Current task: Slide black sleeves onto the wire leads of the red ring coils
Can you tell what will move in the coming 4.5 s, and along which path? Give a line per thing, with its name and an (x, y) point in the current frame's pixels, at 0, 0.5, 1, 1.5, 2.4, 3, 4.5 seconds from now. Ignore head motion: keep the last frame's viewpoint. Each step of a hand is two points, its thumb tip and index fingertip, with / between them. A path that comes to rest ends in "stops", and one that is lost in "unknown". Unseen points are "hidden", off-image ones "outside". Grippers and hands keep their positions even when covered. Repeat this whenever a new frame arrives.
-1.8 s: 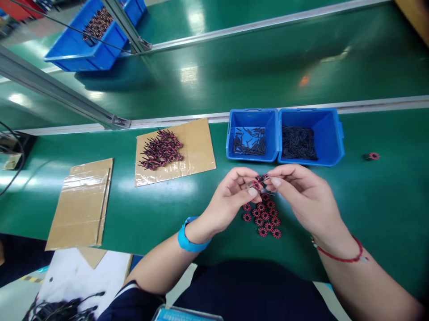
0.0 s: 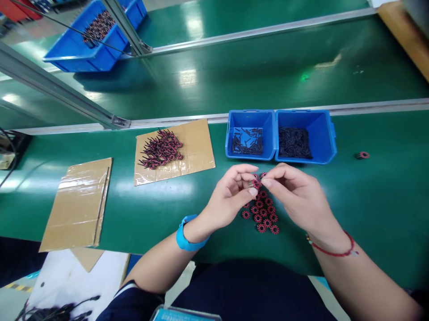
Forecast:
red ring coil: (256, 184) (252, 179) (254, 180) (218, 156) (236, 170) (242, 174) (242, 173)
black sleeve: hidden hidden hidden hidden (257, 138) (256, 165) hidden
left hand: (261, 191)/(258, 172) (255, 185)/(250, 176) (254, 181)/(253, 176) (218, 157)/(216, 154) (237, 171)/(236, 167) (242, 174)/(244, 169) (245, 174)/(242, 168)
right hand: (261, 180)/(262, 186) (258, 182)/(258, 188) (260, 177)/(257, 174) (248, 149)/(245, 147) (259, 134)/(261, 135) (262, 158)/(263, 159) (263, 168)/(261, 167)

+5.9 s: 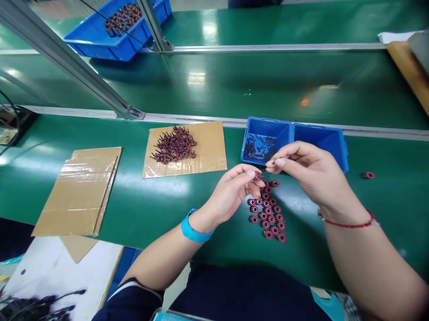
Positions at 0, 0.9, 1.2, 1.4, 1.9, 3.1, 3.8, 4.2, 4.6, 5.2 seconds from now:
red ring coil: (257, 176) (259, 176) (256, 168) (232, 160) hidden hidden hidden hidden hidden hidden
black sleeve: hidden hidden hidden hidden hidden (289, 186) (286, 193) (284, 193) (282, 194) hidden
left hand: (256, 172)/(258, 173) (258, 173)/(262, 173) (256, 171)/(261, 162) (235, 166)/(235, 162) (187, 163)/(186, 157) (280, 197)/(281, 191) (277, 202)/(273, 197) (276, 202)/(274, 197) (277, 201)/(273, 196) (276, 200)/(272, 192)
right hand: (274, 160)/(274, 158) (283, 161)/(275, 154) (295, 153)/(293, 148) (292, 156)/(292, 157) (302, 151)/(295, 155) (294, 183)/(295, 183) (293, 187)/(295, 190) (290, 187)/(292, 189) (284, 190)/(285, 194) (279, 192)/(277, 193)

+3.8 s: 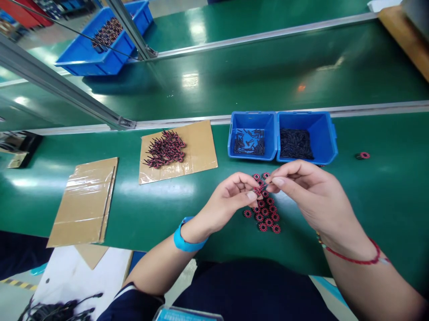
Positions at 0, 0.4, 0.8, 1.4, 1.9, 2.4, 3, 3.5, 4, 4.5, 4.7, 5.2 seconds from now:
red ring coil: (258, 192) (258, 192) (258, 190) (256, 189) (256, 189) (251, 187) (248, 187) (246, 184) (248, 185) (248, 193) (249, 195) (233, 175)
left hand: (259, 195)/(257, 190) (258, 194)/(257, 189) (259, 194)/(256, 189) (257, 193)/(255, 185) (256, 191)/(257, 183) (251, 186)/(257, 180) (249, 189)/(248, 181) (243, 181)/(251, 181) (244, 180)/(252, 184) (247, 181)/(251, 195) (250, 183)/(252, 198) (232, 168)/(236, 174)
right hand: (272, 178)/(274, 181) (269, 179)/(272, 180) (265, 182)/(267, 185) (262, 184)/(260, 186) (265, 182)/(262, 186) (262, 187)/(251, 184) (256, 181)/(252, 181) (262, 177)/(259, 174) (262, 181)/(257, 185) (252, 187)/(247, 189) (259, 184)/(257, 193) (243, 147)/(244, 146)

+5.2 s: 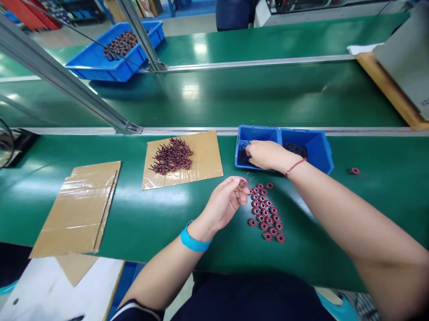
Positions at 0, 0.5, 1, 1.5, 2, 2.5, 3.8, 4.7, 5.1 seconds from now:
red ring coil: (242, 184) (246, 185) (260, 198) (262, 200) (261, 200) (259, 196) (241, 180) (260, 195) (261, 196)
black sleeve: hidden hidden (274, 185) (271, 191) (269, 193) hidden hidden hidden hidden
left hand: (242, 177)/(244, 182) (248, 180)/(247, 183) (257, 192)/(262, 197) (261, 193)/(264, 202) (260, 193)/(263, 200) (257, 191)/(262, 194) (241, 177)/(243, 177) (264, 198)/(257, 194) (263, 198)/(259, 196)
right hand: (248, 158)/(249, 157) (249, 150)/(250, 150) (278, 180)/(277, 182) (276, 189)/(275, 189) (271, 191)/(267, 188) (278, 188)/(275, 186) (251, 155)/(252, 158) (275, 181)/(272, 182) (276, 184)/(272, 185)

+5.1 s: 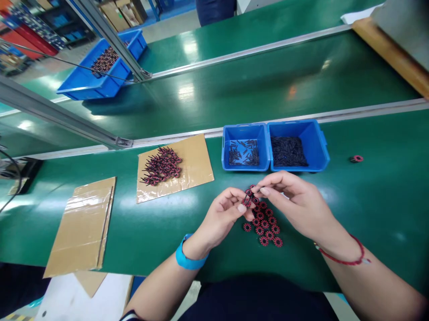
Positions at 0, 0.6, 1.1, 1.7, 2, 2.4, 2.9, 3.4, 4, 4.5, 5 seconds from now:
red ring coil: (247, 202) (243, 200) (200, 173) (187, 172) stops
red ring coil: (242, 195) (242, 195) (242, 195) (242, 195) (242, 195) (237, 180) (264, 186) (262, 194) stops
left hand: (248, 206)/(246, 202) (244, 203)/(243, 197) (207, 174)/(207, 171) (197, 180)/(190, 171) (236, 202)/(240, 191) (243, 186)/(239, 179) (268, 192)/(263, 184) (262, 195)/(261, 189) (263, 196)/(262, 191) (265, 197)/(262, 192) (267, 199)/(260, 190)
right hand: (260, 188)/(258, 190) (260, 190)/(249, 185) (278, 154)/(275, 150) (277, 147)/(273, 153) (277, 148)/(273, 153) (282, 149)/(275, 155) (272, 180)/(261, 187) (276, 179)/(273, 179) (277, 181)/(275, 184) (275, 182)/(274, 186) (274, 181)/(265, 184)

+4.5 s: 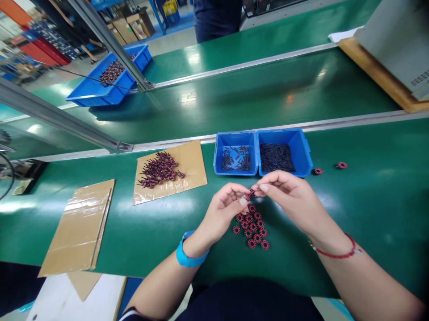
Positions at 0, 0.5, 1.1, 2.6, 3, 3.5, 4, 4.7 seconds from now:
left hand: (249, 200)/(248, 195) (251, 201)/(246, 193) (251, 201)/(247, 193) (244, 196)/(240, 183) (250, 201)/(244, 187) (247, 197)/(240, 190) (245, 196)/(246, 191) (237, 190)/(241, 193)
right hand: (258, 185)/(258, 189) (258, 184)/(251, 188) (255, 190)/(252, 193) (254, 186)/(249, 178) (250, 193)/(249, 197) (251, 193)/(250, 198) (252, 189)/(249, 191) (260, 174)/(257, 178)

